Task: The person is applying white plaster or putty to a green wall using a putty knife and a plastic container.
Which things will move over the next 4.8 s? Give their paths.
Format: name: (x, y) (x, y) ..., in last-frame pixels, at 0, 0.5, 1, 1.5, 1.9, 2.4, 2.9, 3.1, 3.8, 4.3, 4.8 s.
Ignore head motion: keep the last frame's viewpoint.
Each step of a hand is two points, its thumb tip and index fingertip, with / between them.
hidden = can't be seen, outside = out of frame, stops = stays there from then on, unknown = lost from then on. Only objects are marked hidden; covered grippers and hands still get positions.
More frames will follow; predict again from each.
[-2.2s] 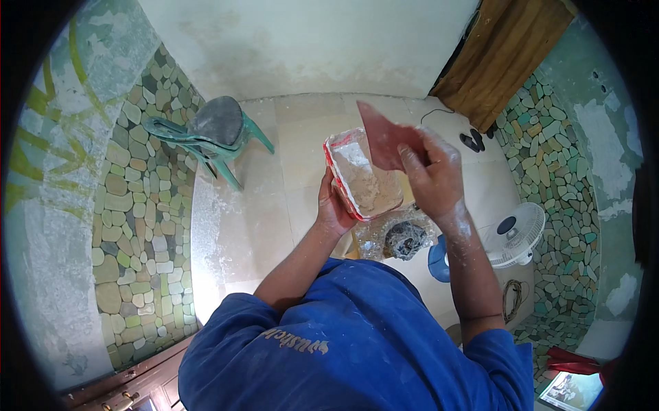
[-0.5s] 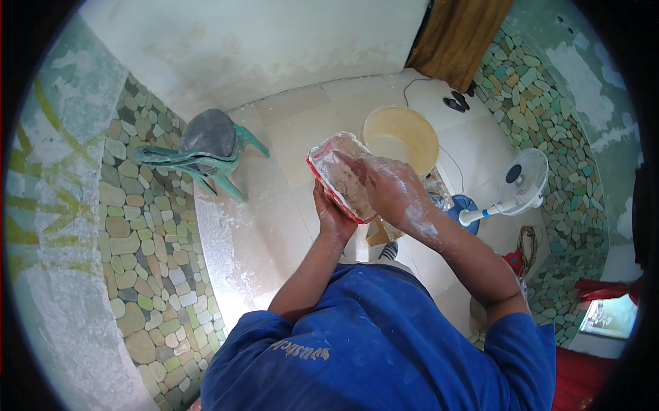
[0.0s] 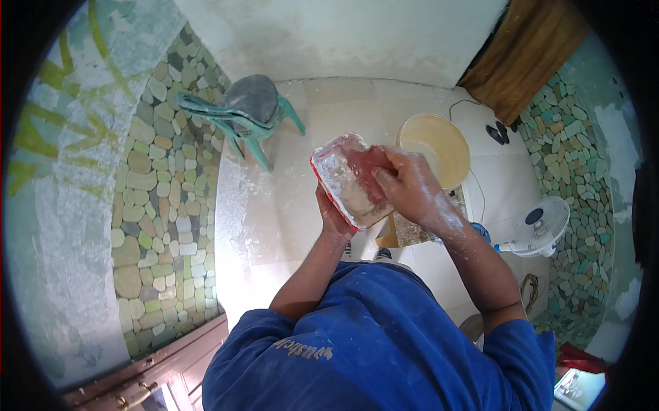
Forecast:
red plastic container of putty: (352, 181) (359, 200) (349, 232) (274, 259) (223, 274) (200, 279) (175, 241) (165, 225) (161, 192) (163, 189) (163, 207)
red plastic putty knife: (368, 169) (380, 192) (363, 244) (267, 258) (203, 278) (187, 286) (152, 234) (145, 222) (137, 181) (148, 186) (150, 197)
left hand: (318, 179)/(350, 157) (330, 205)/(355, 178) (325, 248)/(344, 220) (254, 276)/(258, 242) (210, 293)/(210, 264) (193, 298)/(190, 271) (166, 261)/(163, 238) (159, 244)/(155, 223) (153, 197)/(148, 182) (148, 208)/(152, 182) (148, 227)/(150, 204)
right hand: (379, 169)/(373, 158) (393, 197)/(385, 185) (373, 243)/(369, 233) (277, 259)/(268, 250) (211, 275)/(197, 265) (193, 281)/(184, 279) (155, 232)/(149, 231) (145, 213)/(143, 215) (140, 170)/(137, 171) (154, 178)/(148, 178) (153, 188)/(145, 188)

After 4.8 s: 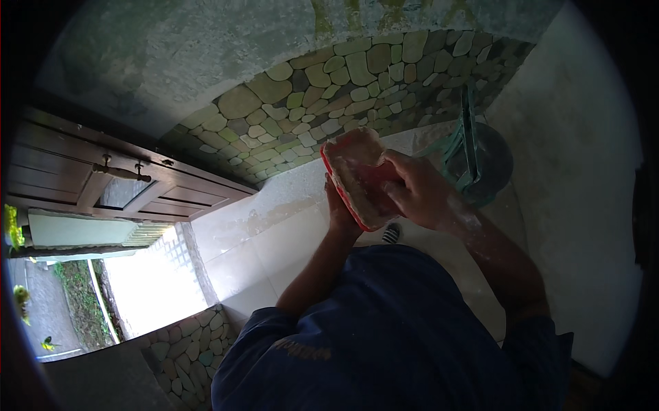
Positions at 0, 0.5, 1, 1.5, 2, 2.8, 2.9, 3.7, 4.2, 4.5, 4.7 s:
red plastic container of putty: (361, 179) (344, 180) (345, 181) (343, 175) (342, 175) (341, 159) (341, 159) (331, 158) stops
red plastic putty knife: (372, 180) (358, 171) (356, 177) (355, 169) (347, 168) (369, 151) (369, 150) (357, 167) (341, 133) (330, 128) (327, 143)
left hand: (326, 168)/(355, 151) (311, 185)/(337, 162) (319, 184)/(341, 161) (313, 180)/(338, 157) (311, 176)/(336, 154) (304, 169)/(325, 147) (304, 168)/(326, 146) (296, 163)/(321, 141) (300, 155)/(329, 136) (316, 145)/(326, 130) (309, 148)/(325, 131)
right hand: (387, 182)/(381, 165) (363, 176)/(359, 154) (364, 182)/(354, 163) (360, 187)/(356, 160) (356, 176)/(346, 159) (373, 157)/(363, 141) (375, 158)/(363, 144) (359, 167)/(355, 145) (348, 145)/(351, 122) (342, 143)/(344, 120) (342, 154)/(344, 136)

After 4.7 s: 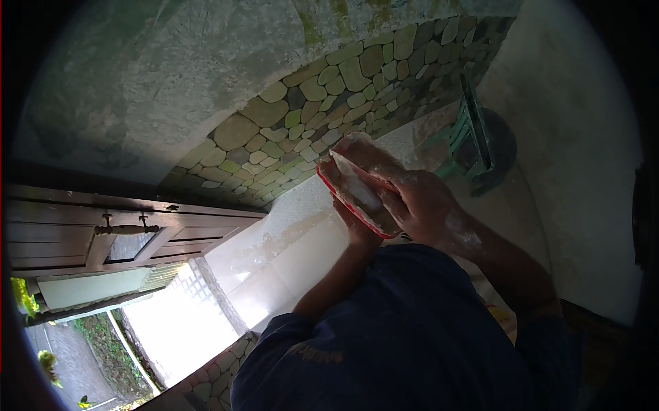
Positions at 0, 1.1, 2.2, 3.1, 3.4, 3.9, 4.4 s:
red plastic container of putty: (362, 186) (377, 185) (370, 177) (376, 173) (375, 174) (377, 177) (383, 174)
red plastic putty knife: (364, 179) (369, 181) (371, 174) (378, 164) (377, 167) (395, 152) (394, 159)
left hand: (339, 183)/(350, 160) (343, 191)/(368, 166) (337, 185)/(364, 162) (340, 179)/(364, 156) (339, 181)/(362, 156) (342, 179)/(365, 156) (347, 180)/(371, 157)
right hand: (383, 191)/(379, 168) (373, 181)/(366, 165) (376, 177)/(370, 164) (375, 170)/(370, 155) (379, 170)/(373, 158) (394, 163)/(392, 152) (395, 172)/(386, 155)

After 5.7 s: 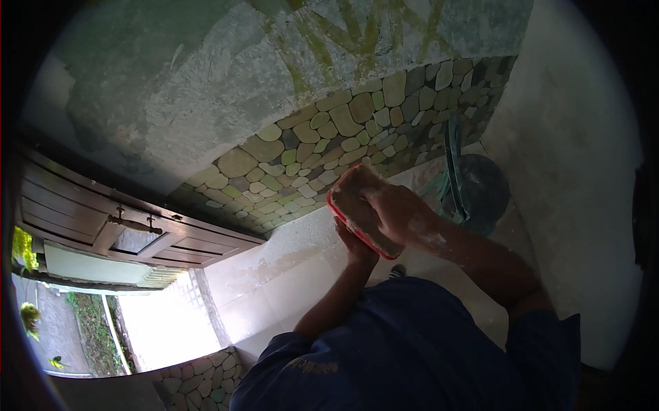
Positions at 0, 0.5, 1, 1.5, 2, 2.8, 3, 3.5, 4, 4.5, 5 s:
red plastic container of putty: (367, 211) (367, 210) (351, 194) (338, 186) (335, 183) (390, 201) (421, 211) (476, 247) (504, 276) (521, 266) (533, 243)
red plastic putty knife: (367, 199) (376, 191) (375, 188) (346, 184) (329, 185) (396, 195) (420, 216) (495, 263) (530, 290) (549, 292) (553, 256)
left hand: (331, 217)/(351, 194) (335, 216)/(357, 193) (315, 202)/(337, 179) (304, 186)/(337, 169) (308, 178)/(336, 169) (362, 184)/(395, 181) (394, 197)/(424, 195) (455, 224)/(483, 235) (494, 252)/(512, 264) (517, 240)/(530, 252) (527, 215)/(538, 233)
right hand: (374, 208)/(369, 195) (375, 203)/(373, 196) (374, 196)/(379, 190) (341, 191)/(342, 189) (332, 198)/(342, 188) (395, 205)/(401, 201) (424, 226)/(427, 219) (494, 277)/(495, 271) (526, 300)/(527, 293) (546, 297)/(548, 292) (557, 263)/(554, 262)

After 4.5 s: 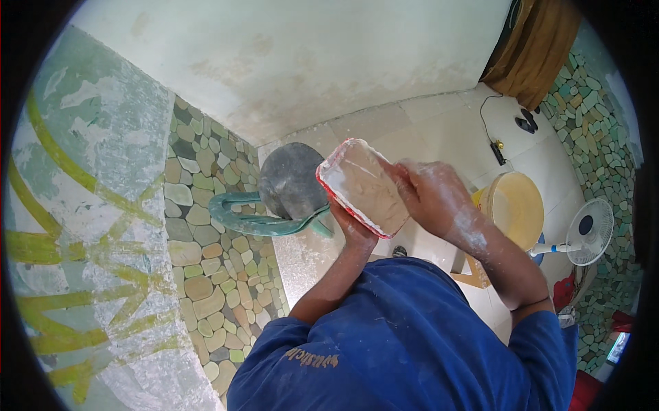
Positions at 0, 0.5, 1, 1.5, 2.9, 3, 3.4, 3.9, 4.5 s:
red plastic container of putty: (361, 188) (338, 169) (337, 170) (350, 175) (522, 204) (521, 199) (527, 180) (528, 176) (528, 188)
red plastic putty knife: (392, 174) (344, 173) (331, 169) (369, 164) (555, 211) (557, 205) (554, 186) (552, 185) (550, 195)
left hand: (329, 195)/(349, 171) (303, 178)/(329, 155) (297, 171)/(327, 153) (310, 169)/(339, 153) (516, 177)/(528, 190) (514, 171)/(524, 181) (516, 158)/(522, 158) (515, 161)/(520, 158) (513, 172)/(525, 171)
right hand: (396, 183)/(393, 173) (352, 172)/(353, 169) (335, 175)/(336, 165) (370, 173)/(372, 163) (557, 217)/(558, 205) (558, 213)/(560, 202) (556, 194)/(556, 185) (554, 188)/(551, 179) (556, 205)/(552, 197)

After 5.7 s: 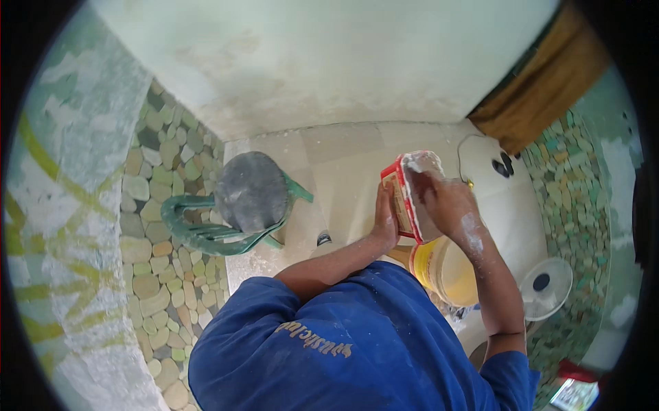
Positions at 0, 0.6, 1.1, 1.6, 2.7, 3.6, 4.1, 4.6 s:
red plastic container of putty: (414, 197) (342, 154) (344, 132) (383, 79) (418, 53) (442, 59) (497, 75) (543, 106)
red plastic putty knife: (420, 185) (337, 138) (355, 107) (394, 59) (423, 39) (435, 54) (493, 68) (540, 98)
left hand: (380, 182)/(399, 173) (308, 153)/(328, 142) (314, 125)/(337, 116) (360, 72)/(380, 66) (402, 42)/(420, 46) (439, 48)/(450, 66) (498, 69)/(504, 81) (546, 99)/(549, 118)
right hand: (423, 195)/(421, 181) (346, 146)/(342, 132) (365, 114)/(364, 106) (400, 63)/(393, 59) (422, 46)/(420, 42) (434, 210)/(428, 211) (480, 201)/(476, 205) (461, 206)/(455, 208)

